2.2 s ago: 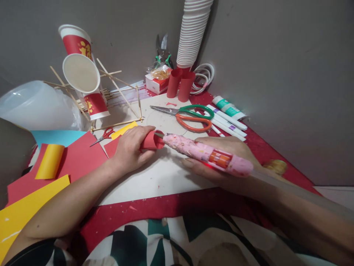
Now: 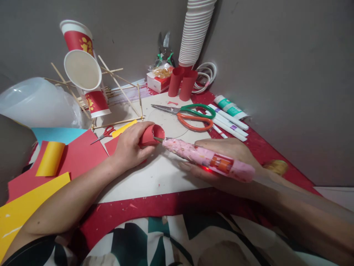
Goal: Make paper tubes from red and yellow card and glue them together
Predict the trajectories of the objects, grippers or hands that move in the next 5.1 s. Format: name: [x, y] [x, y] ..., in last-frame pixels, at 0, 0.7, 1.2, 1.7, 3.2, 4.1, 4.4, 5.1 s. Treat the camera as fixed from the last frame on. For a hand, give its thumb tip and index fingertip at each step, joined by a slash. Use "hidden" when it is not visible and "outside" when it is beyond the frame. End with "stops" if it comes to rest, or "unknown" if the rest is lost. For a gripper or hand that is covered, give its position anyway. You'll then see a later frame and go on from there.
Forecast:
red paper tube: [152, 135] [149, 133] [149, 134] [151, 135] [151, 135] [149, 133] [148, 132] [139, 130]
pink hot glue gun: [209, 158] [208, 159] [206, 155] [206, 155] [207, 156] [208, 156] [208, 156] [196, 138]
left hand: [155, 143]/[156, 127] [154, 141]/[153, 126] [155, 141]/[153, 126] [156, 143]/[157, 129] [155, 142]/[155, 128] [155, 142]/[154, 129] [155, 142]/[153, 131] [152, 128]/[145, 123]

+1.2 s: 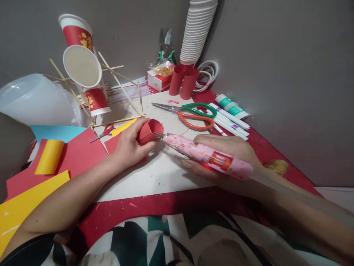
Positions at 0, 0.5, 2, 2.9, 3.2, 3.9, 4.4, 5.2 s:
red paper tube: [150, 132] [152, 134] [151, 133] [149, 131] [149, 131] [139, 128] [130, 126] [143, 141]
pink hot glue gun: [208, 154] [208, 154] [209, 155] [209, 155] [210, 154] [197, 137] [192, 131] hidden
left hand: [155, 140]/[154, 125] [156, 142]/[157, 128] [156, 141]/[155, 127] [156, 141]/[154, 128] [155, 140]/[153, 130] [152, 126]/[146, 122] [137, 112]/[138, 113] [151, 127]/[151, 131]
right hand: [179, 156]/[186, 159] [179, 155]/[193, 161] [178, 160]/[184, 159] stops

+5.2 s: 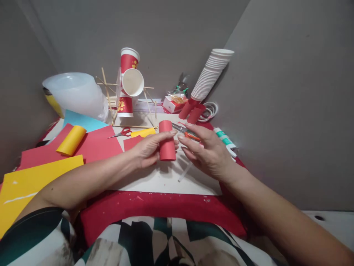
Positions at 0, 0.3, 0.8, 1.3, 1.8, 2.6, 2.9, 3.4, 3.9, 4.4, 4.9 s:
red paper tube: [167, 141] [170, 145] [168, 146] [179, 123] [205, 124] [228, 118] [216, 127] [181, 142] [170, 144] [165, 145] [163, 146]
small red card piece: [133, 143] [133, 143] [133, 143] [133, 143] [133, 143] [154, 138] [160, 165] [159, 167] [162, 168] stops
left hand: [177, 132]/[175, 135] [175, 142]/[177, 141] [171, 130]/[174, 137] [175, 130]/[178, 145] [142, 129]/[137, 132] [136, 143]/[137, 144] [150, 160]/[147, 160] [144, 161]/[145, 154] [150, 181]/[149, 179] [150, 182]/[149, 176] [150, 182]/[150, 175]
right hand: [188, 147]/[176, 139] [180, 150]/[170, 153] [181, 155]/[169, 165] [192, 134]/[190, 133] [217, 126]/[220, 127] [236, 122]/[242, 125] [227, 130]/[232, 131] [191, 146]/[196, 147] [179, 147]/[183, 147] [173, 148]/[177, 149] [171, 148]/[174, 148]

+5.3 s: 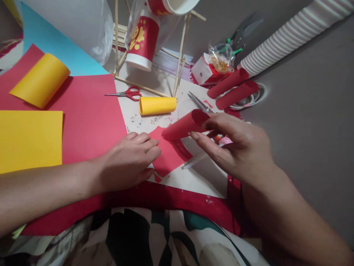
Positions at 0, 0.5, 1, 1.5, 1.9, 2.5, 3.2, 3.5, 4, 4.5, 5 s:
red paper tube: [185, 126] [186, 126] [187, 122] [193, 121] [185, 119] [195, 122] [173, 126] [171, 121] [179, 122] [198, 136] [189, 136]
small red card piece: [169, 153] [167, 153] [157, 153] stops
left hand: [150, 167]/[151, 159] [162, 161]/[164, 139] [186, 148]/[210, 112] [196, 149]/[213, 120] [190, 144]/[214, 97] [209, 154]/[227, 118] [191, 149]/[189, 130] [189, 143]/[186, 126] [178, 149]/[206, 107] [206, 158]/[234, 130] [201, 160]/[219, 130]
right hand: [192, 135]/[201, 134] [187, 137]/[196, 137] [190, 136]/[192, 135] [207, 136]/[208, 95] [240, 123]/[244, 90] [220, 126]/[213, 118] [188, 147]/[199, 149] [193, 145]/[190, 143] [201, 140]/[194, 134] [201, 143]/[195, 141] [201, 143]/[195, 142]

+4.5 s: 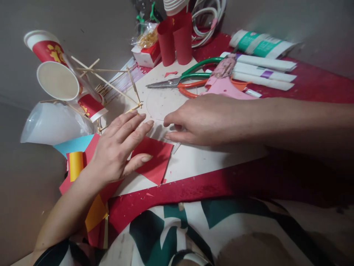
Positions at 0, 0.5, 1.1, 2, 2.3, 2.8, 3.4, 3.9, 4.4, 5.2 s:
red paper tube: [141, 146] [142, 147] [126, 146] [130, 156] [132, 156] [135, 155] [139, 146] stops
left hand: [150, 161]/[156, 125] [155, 162]/[156, 127] [77, 145]/[74, 109] [119, 145]/[126, 136] [119, 146]/[128, 136] [118, 146]/[128, 137] [125, 146]/[129, 139] [132, 152]/[133, 139] [133, 154]/[134, 138] [133, 154]/[132, 136]
right hand: [168, 135]/[173, 131] [169, 135]/[174, 132] [168, 131]/[167, 122] [118, 170]/[112, 145] [121, 170]/[112, 147] [122, 169]/[113, 147] [131, 155]/[108, 128] [164, 195]/[154, 186] [166, 184]/[161, 172] [153, 151]/[153, 148]

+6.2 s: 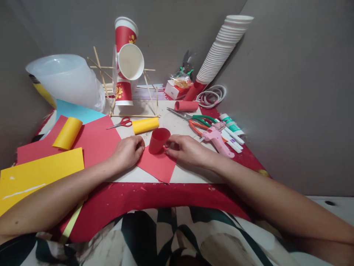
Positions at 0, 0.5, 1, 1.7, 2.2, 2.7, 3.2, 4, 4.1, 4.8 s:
red paper tube: [159, 140] [159, 144] [166, 156] [162, 121] [164, 128] [160, 127] [196, 137] [158, 147] [157, 148] [162, 142]
small red card piece: [158, 163] [158, 166] [157, 166] [149, 142] [152, 148] [151, 150] [154, 149] [157, 156] stops
left hand: [141, 148]/[142, 150] [142, 150]/[142, 153] [152, 142]/[146, 145] [148, 136]/[151, 136] [152, 142]/[152, 143] [151, 145]/[153, 143] [158, 147]/[152, 151] [156, 158]/[156, 139] stops

